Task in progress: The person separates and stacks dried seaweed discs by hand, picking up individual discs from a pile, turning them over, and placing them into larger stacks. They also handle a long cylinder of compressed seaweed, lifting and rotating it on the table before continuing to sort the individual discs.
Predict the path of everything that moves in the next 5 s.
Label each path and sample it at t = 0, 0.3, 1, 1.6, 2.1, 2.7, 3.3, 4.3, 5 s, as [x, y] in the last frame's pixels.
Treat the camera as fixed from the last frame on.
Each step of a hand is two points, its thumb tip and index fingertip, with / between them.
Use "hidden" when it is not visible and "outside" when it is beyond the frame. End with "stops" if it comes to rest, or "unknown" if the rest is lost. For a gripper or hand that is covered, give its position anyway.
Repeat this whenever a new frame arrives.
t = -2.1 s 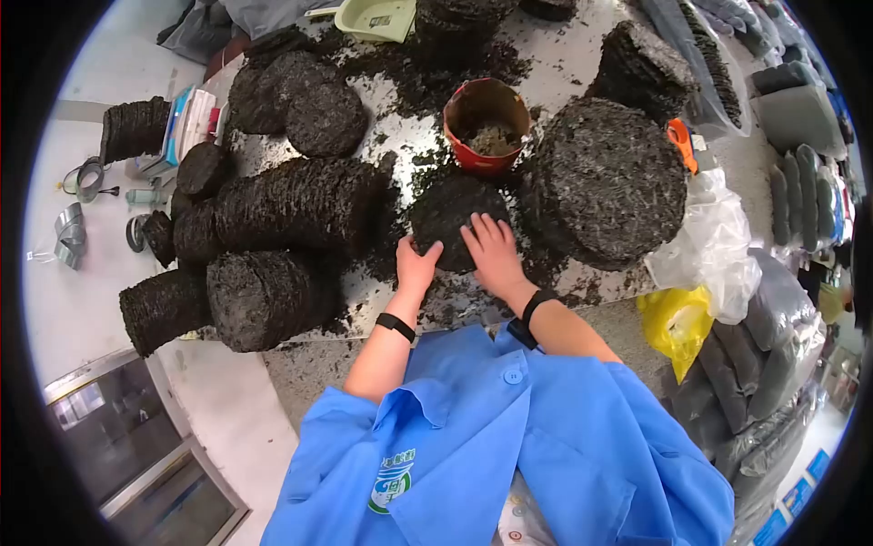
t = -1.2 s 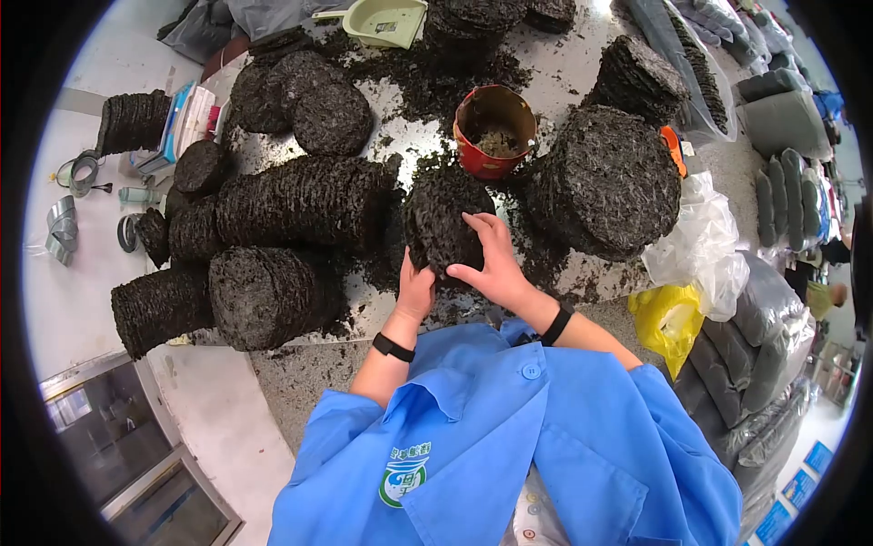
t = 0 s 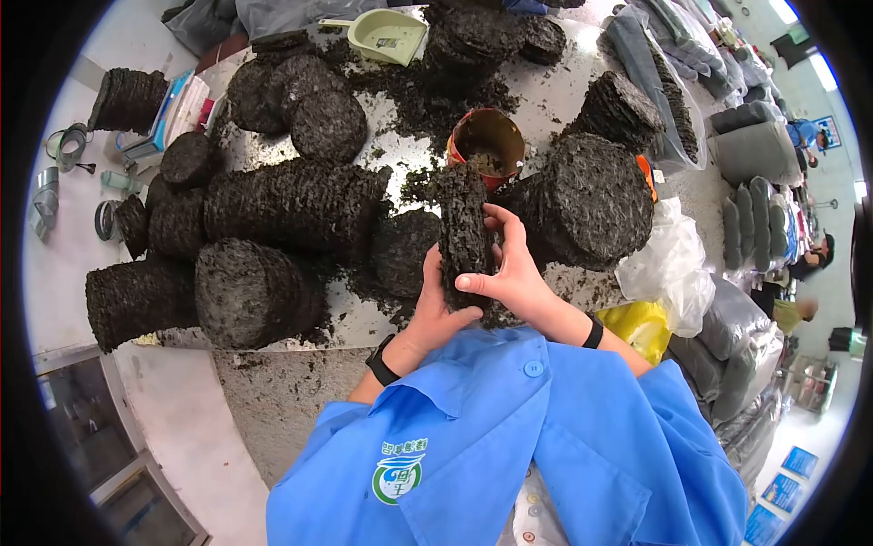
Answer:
tall stack of seaweed discs: [584, 201] [584, 201] [584, 201] [584, 201] [584, 201] [584, 201] hidden [573, 216] [550, 258]
small bunch of seaweed discs: [464, 235] [467, 230] [485, 231] [487, 228] [458, 210] [528, 196] [430, 158] [596, 186] hidden
left hand: [481, 311]/[441, 241] [472, 305]/[444, 236] [493, 307]/[471, 235] [475, 302]/[472, 234] [411, 263]/[435, 220] [533, 278]/[513, 225] [378, 216]/[399, 182] [590, 215]/[595, 174] [430, 244]/[442, 236]
right hand: [455, 282]/[489, 209] [477, 273]/[501, 203] [505, 275]/[530, 200] [479, 320]/[517, 221] [657, 213]/[626, 193] [547, 250]/[544, 192] [651, 205]/[641, 189] [564, 255]/[557, 249] [625, 294]/[627, 276]

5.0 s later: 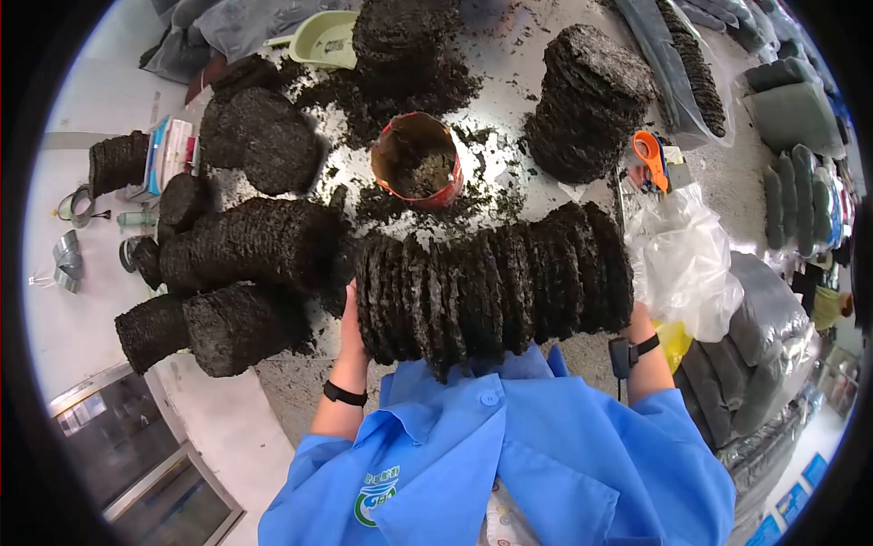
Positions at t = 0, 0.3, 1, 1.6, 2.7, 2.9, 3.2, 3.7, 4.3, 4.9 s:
tall stack of seaweed discs: [494, 289] [512, 297] [501, 311] [489, 303] [491, 294] [487, 292] [471, 295] [470, 290] [480, 285] [484, 304]
left hand: [351, 286]/[370, 272] [402, 303]/[420, 307] [390, 335]/[396, 316] [369, 308]/[391, 312] [480, 303]/[482, 293] [474, 302]/[479, 298] [452, 236]/[452, 236] [368, 323]/[392, 323] [377, 323]/[404, 313] [388, 347]/[392, 333]
right hand: [621, 308]/[626, 285] [612, 293]/[609, 260] [610, 260]/[587, 261] [582, 253]/[566, 252] [532, 232]/[545, 223] [529, 232]/[542, 222] [525, 229]/[545, 218] [555, 211]/[544, 222] [571, 226]/[555, 226] [579, 263]/[555, 261]

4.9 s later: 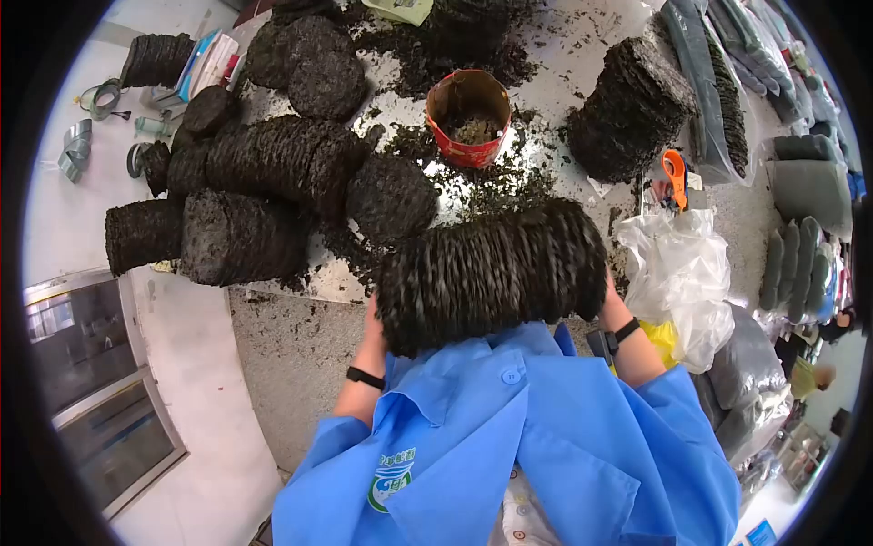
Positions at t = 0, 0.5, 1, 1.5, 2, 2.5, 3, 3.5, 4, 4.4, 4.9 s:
tall stack of seaweed discs: [491, 277] [491, 287] [518, 249] [591, 201] [600, 196] [614, 201] stops
short pile of seaweed discs: [391, 198] [391, 198] [391, 198] [391, 198] [391, 198] [394, 198] [376, 220] [387, 230] [366, 217] [383, 228] [380, 228]
left hand: [392, 290]/[399, 278] [368, 287]/[383, 274] [448, 258]/[438, 216] [645, 250]/[668, 209] [639, 237]/[658, 200] [363, 215]/[341, 221] [363, 243]/[340, 219] [361, 233]/[353, 227] [355, 232]/[358, 231] [368, 244]/[337, 219] [345, 226]/[354, 229]
right hand: [596, 250]/[572, 245] [595, 266]/[577, 259] [614, 263]/[593, 246] [614, 235]/[601, 222] [599, 287]/[588, 280] [539, 313]/[537, 306] [367, 276]/[374, 217] [475, 243]/[486, 229] [434, 256]/[438, 237] [409, 277]/[427, 238] [393, 267]/[392, 235]

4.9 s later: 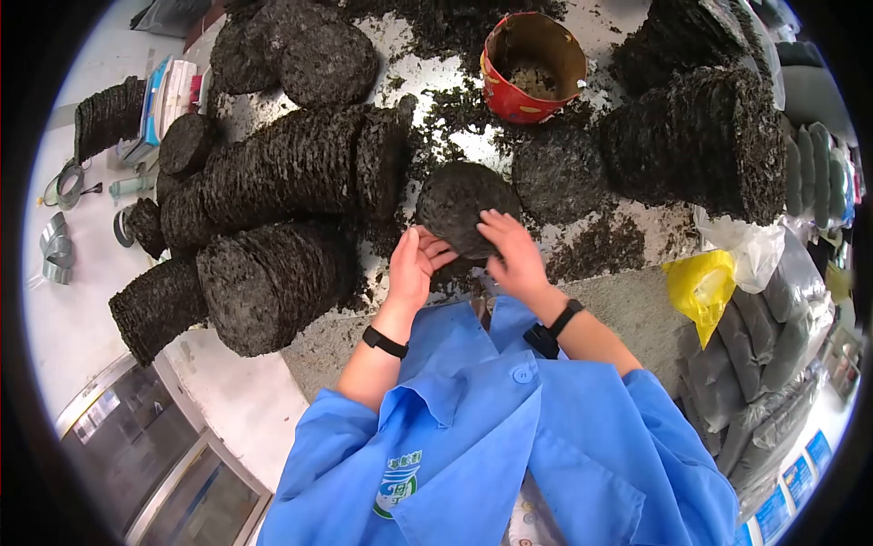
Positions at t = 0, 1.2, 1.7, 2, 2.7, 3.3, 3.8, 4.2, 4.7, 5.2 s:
short pile of seaweed discs: [464, 218] [461, 226] [458, 224] [461, 219] [447, 231] hidden hidden hidden hidden hidden
thick stack of seaweed discs: [273, 287] [273, 287] [273, 287] [273, 287] [273, 287] [273, 287] [277, 277] [359, 262] [348, 285] [367, 277]
dried seaweed disc: [469, 209] [554, 173] hidden hidden hidden hidden hidden hidden hidden hidden
dried seaweed disc: hidden hidden hidden hidden hidden hidden hidden hidden [294, 332] [521, 173]
left hand: [420, 229]/[431, 229] [428, 222]/[426, 211] [422, 236]/[403, 226] [425, 229]/[408, 218] [409, 237]/[412, 225] [348, 331]/[355, 333] [255, 309]/[262, 291] [363, 308]/[375, 289] [299, 327]/[304, 309] [313, 326]/[306, 317]
right hand: [487, 260]/[480, 224] [596, 197]/[597, 194] [575, 201]/[591, 191] [464, 269]/[472, 213] [582, 202]/[606, 182] [593, 200]/[623, 182] [474, 228]/[474, 184] [376, 358]/[328, 276] [413, 334]/[352, 307] [584, 179]/[587, 174]

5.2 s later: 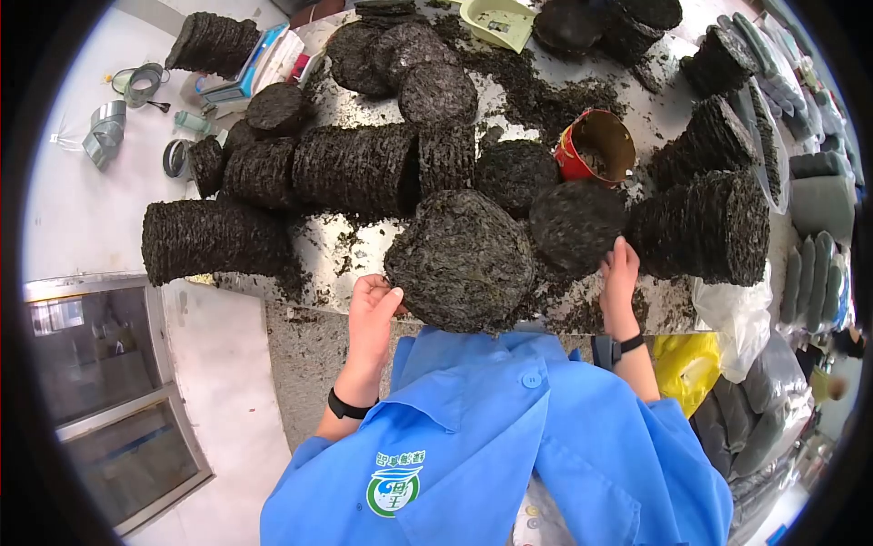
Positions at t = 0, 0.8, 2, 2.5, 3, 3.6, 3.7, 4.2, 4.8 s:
thick stack of seaweed discs: [461, 261] [453, 260] [458, 270] [449, 273] [450, 280] [456, 274] [448, 270] [454, 280] [466, 289]
dried seaweed disc: [577, 225] [561, 234] hidden hidden hidden hidden hidden hidden hidden
dried seaweed disc: hidden hidden hidden hidden hidden hidden [443, 261] [467, 254] [496, 257]
left hand: [397, 289]/[389, 281] [409, 292]/[415, 252] [433, 300]/[389, 265] [376, 273]/[398, 252] [405, 283]/[408, 263] [388, 278]/[405, 259] [384, 272]/[406, 252] [392, 269]/[436, 247] [401, 269]/[427, 246]
right hand: [618, 242]/[618, 241] [458, 329]/[477, 248] [553, 284]/[596, 229] [469, 331]/[466, 275] [433, 270]/[433, 268] [569, 184]/[573, 163] [487, 297]/[486, 233] [476, 323]/[488, 249] [544, 291]/[535, 266]

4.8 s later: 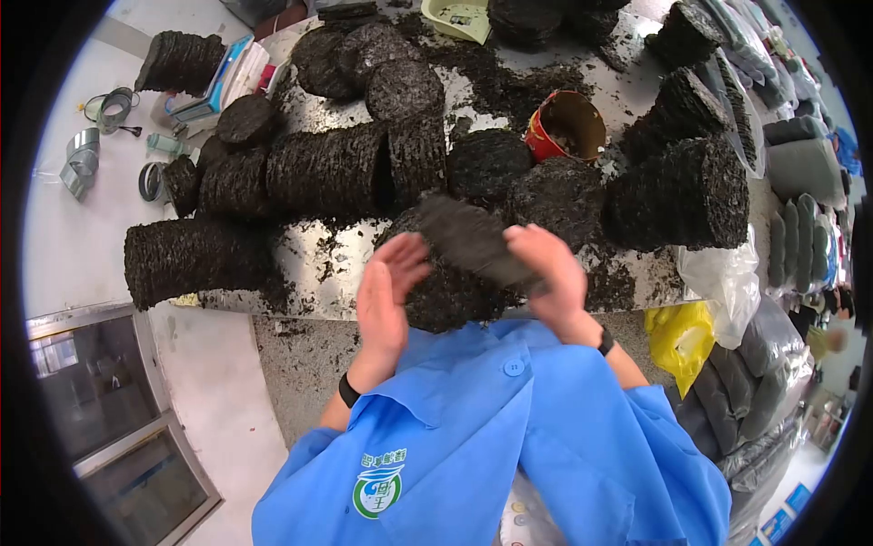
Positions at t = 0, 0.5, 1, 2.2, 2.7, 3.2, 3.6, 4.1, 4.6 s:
dried seaweed disc: hidden [437, 260] [560, 200] hidden hidden hidden hidden hidden hidden
dried seaweed disc: hidden hidden hidden hidden hidden hidden [436, 260] [478, 232] [445, 261]
left hand: [380, 261]/[404, 236] [415, 280]/[378, 250] [408, 283]/[362, 253] [378, 267]/[394, 255] [387, 271]/[391, 252] [419, 294]/[378, 266] [393, 278]/[392, 269] [424, 281]/[421, 257] [401, 276]/[406, 257]
right hand: [527, 271]/[514, 245] [471, 331]/[453, 259] [575, 240]/[575, 225] [463, 326]/[460, 256] [559, 256]/[597, 214] [527, 265]/[563, 210] [461, 326]/[456, 250] [503, 277]/[499, 243] [492, 307]/[464, 282]

